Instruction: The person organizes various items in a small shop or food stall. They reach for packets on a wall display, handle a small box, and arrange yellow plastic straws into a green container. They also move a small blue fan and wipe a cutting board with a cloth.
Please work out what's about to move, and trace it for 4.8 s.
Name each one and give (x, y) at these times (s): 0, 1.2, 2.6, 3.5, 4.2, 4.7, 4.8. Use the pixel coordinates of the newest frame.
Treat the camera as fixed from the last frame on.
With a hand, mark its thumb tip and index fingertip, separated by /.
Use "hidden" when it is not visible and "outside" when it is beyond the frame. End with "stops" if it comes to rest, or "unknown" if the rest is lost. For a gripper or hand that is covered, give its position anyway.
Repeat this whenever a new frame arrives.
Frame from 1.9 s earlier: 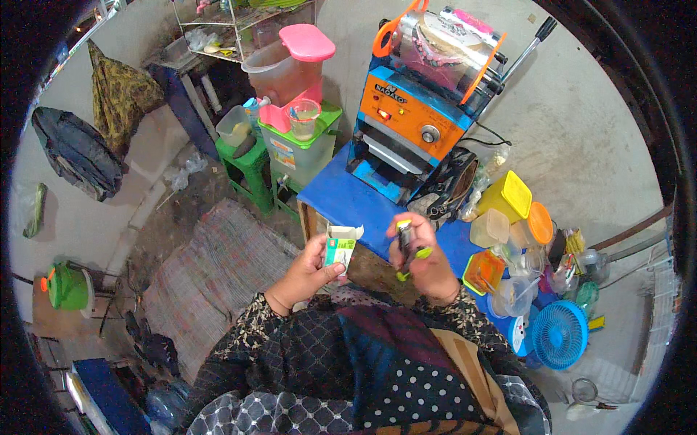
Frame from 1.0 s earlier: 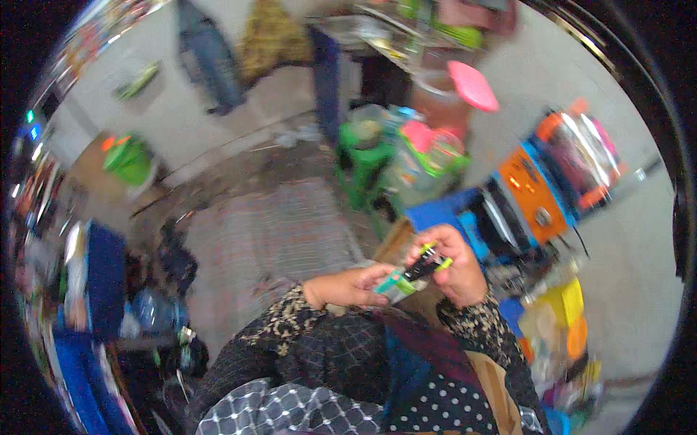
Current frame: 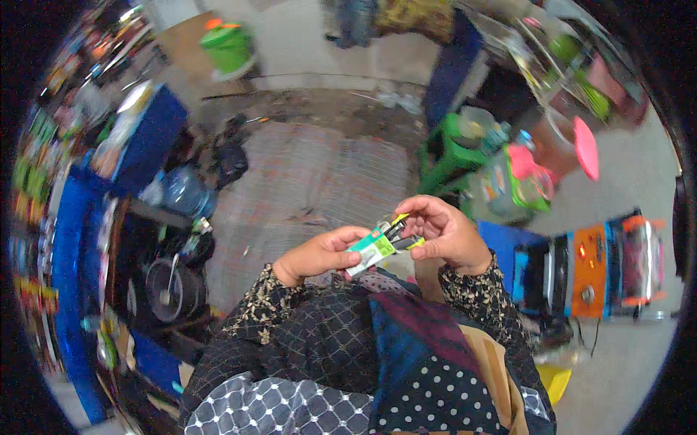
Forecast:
small green and white cardboard box: (370, 251) (474, 258) (474, 279) (469, 280) (467, 288) (462, 283) (468, 289)
left hand: (362, 259)/(378, 238) (462, 264)/(476, 253) (466, 281)/(478, 276) (451, 285)/(474, 271) (454, 294)/(475, 278) (458, 288)/(472, 276) (461, 292)/(473, 282)
right hand: (413, 257)/(401, 210) (489, 272)/(495, 262) (497, 286)/(492, 266) (497, 289)/(497, 279) (497, 294)/(495, 288) (476, 295)/(491, 286) (467, 303)/(496, 290)

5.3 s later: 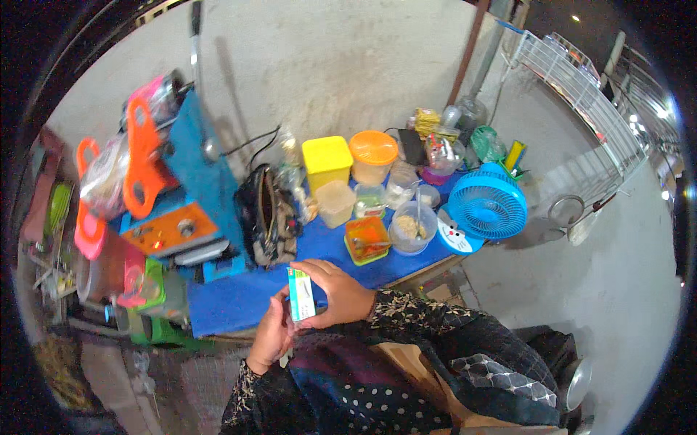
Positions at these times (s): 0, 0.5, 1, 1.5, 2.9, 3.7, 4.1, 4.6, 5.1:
small green and white cardboard box: (301, 295) (364, 241) (465, 139) hidden hidden hidden hidden hidden hidden
small blue desk fan: (485, 207) (485, 207) (485, 207) (485, 207) (481, 211) (483, 226) (477, 229) (480, 224) (482, 207)
left hand: (276, 295)/(296, 285) (349, 220)/(357, 214) (299, 252)/(302, 247) (274, 266)/(275, 263) (270, 315)/(274, 309) (299, 287)/(299, 284) (303, 287)/(303, 284) (304, 288)/(305, 285) (317, 274)/(319, 270)
right hand: (306, 326)/(295, 267) (376, 226)/(366, 212) (468, 128)/(467, 123) (448, 151)/(447, 145) (437, 238)/(436, 225) (436, 217)/(434, 217) (424, 220)/(423, 222) (426, 218)/(427, 217) (438, 254)/(438, 249)

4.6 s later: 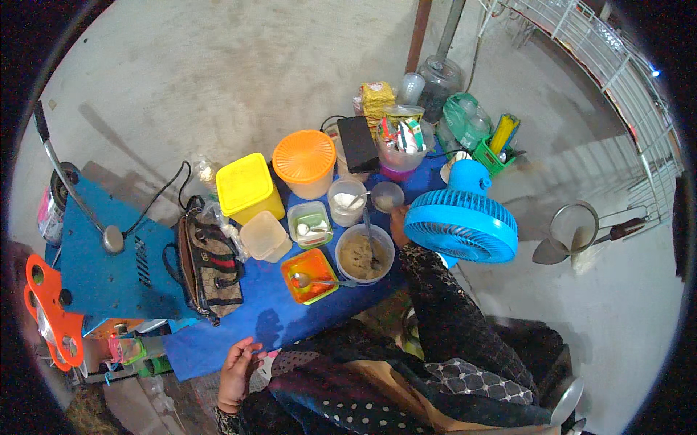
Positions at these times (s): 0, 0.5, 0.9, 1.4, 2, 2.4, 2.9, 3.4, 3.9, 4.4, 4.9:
green plastic cutlery basket: (493, 157) (493, 157) (493, 157) (493, 157) (493, 157) (498, 171) (501, 279) (411, 382) (225, 374) (226, 368) (232, 361)
pack of yellow and blue straws: (504, 134) (504, 134) (504, 134) (504, 134) (504, 134) (512, 146) (523, 235) (420, 366) (206, 372) (200, 368) (205, 357)
left hand: (247, 350)/(251, 340) (257, 333)/(262, 323) (270, 312)/(278, 301) (253, 322)/(258, 315) (265, 302)/(270, 294) (262, 315)/(267, 308) (250, 341)/(256, 332) (235, 390)/(241, 376) (216, 391)/(216, 376) (223, 363)/(190, 337) (231, 354)/(206, 331)
right hand: (396, 214)/(398, 212) (408, 269)/(408, 262) (480, 189)/(474, 181) (430, 130)/(427, 124) (502, 172)/(502, 167) (500, 183)/(506, 182) (508, 262)/(516, 258) (440, 359)/(448, 353) (270, 361)/(268, 352) (251, 350)/(249, 340) (238, 335)/(240, 331)

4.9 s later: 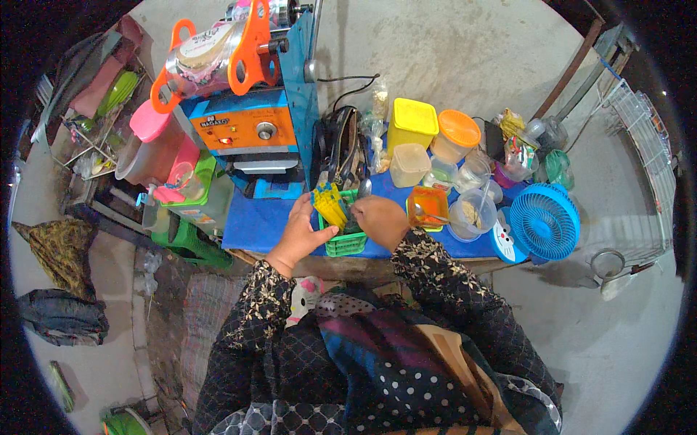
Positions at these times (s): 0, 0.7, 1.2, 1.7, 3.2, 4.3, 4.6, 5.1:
green plastic cutlery basket: (344, 228) (344, 228) (343, 230) (343, 231) (343, 233) (344, 234) (346, 234) (330, 230)
pack of yellow and blue straws: (330, 207) (338, 203) (339, 201) (342, 192) (341, 194) (325, 166) (299, 140) (239, 194)
left hand: (334, 230)/(322, 199) (339, 223)/(330, 198) (335, 221)/(324, 207) (338, 220)/(331, 206) (337, 213)/(334, 195) (313, 180)/(314, 154) (282, 152)/(284, 122) (219, 195)/(227, 161)
right hand: (359, 214)/(359, 213) (356, 228)/(362, 219) (360, 227)/(362, 213) (345, 227)/(354, 203) (346, 226)/(350, 197) (357, 205)/(351, 190) (355, 208)/(347, 191) (314, 241)/(301, 185)

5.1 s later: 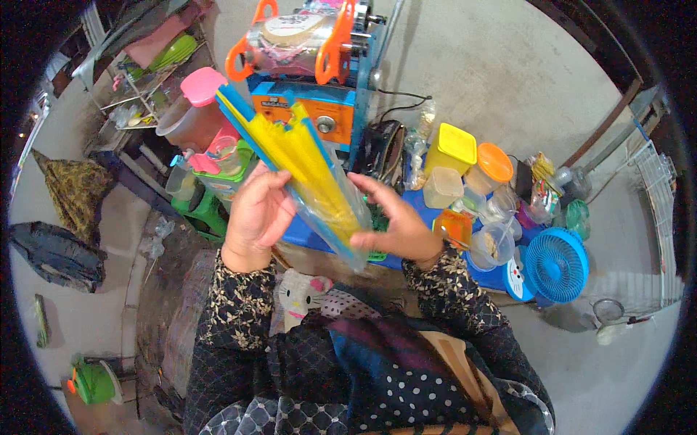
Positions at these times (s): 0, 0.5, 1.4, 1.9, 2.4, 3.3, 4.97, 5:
green plastic cutlery basket: (378, 234) (378, 234) (378, 234) (378, 234) (378, 234) (378, 234) (266, 236) (266, 240)
pack of yellow and blue straws: (301, 174) (287, 210) (306, 224) (314, 229) (318, 251) (330, 263) (407, 243) (408, 243)
left hand: (281, 169)/(294, 140) (310, 246)/(289, 205) (302, 269)/(302, 205) (312, 250)/(310, 215) (318, 262)/(320, 234) (322, 275)/(323, 246) (278, 262)/(231, 191) (277, 263)/(228, 194)
right hand: (357, 235)/(356, 182) (311, 272)/(313, 214) (313, 244)/(309, 234) (332, 231)/(339, 192) (313, 268)/(296, 189) (371, 292)/(374, 237) (399, 255)/(408, 238) (399, 256)/(408, 239)

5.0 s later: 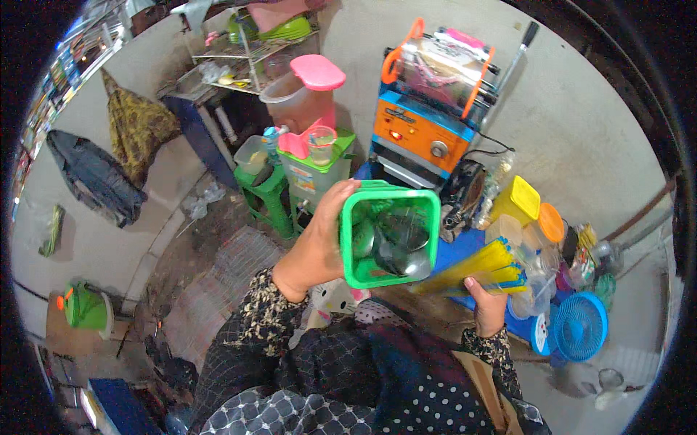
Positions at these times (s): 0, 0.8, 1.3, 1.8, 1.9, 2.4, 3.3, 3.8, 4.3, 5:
green plastic cutlery basket: (390, 235) (382, 227) (379, 228) (376, 228) (374, 221) (375, 223) (378, 242) (390, 247) (389, 258) hidden
pack of yellow and blue straws: (477, 271) (496, 271) (504, 263) (507, 251) (511, 248) (535, 218) (475, 186) (464, 185) (402, 196) hidden
left hand: (374, 260)/(352, 183) (342, 207)/(349, 178) unknown
right hand: (468, 281)/(477, 268) (486, 279)/(498, 264) (496, 273)/(511, 255) (507, 257)/(520, 240) (513, 255)/(528, 236) (597, 229)/(591, 194) (472, 188)/(490, 166) (435, 205)/(445, 186) (437, 218)/(451, 125) (432, 173)/(411, 125)

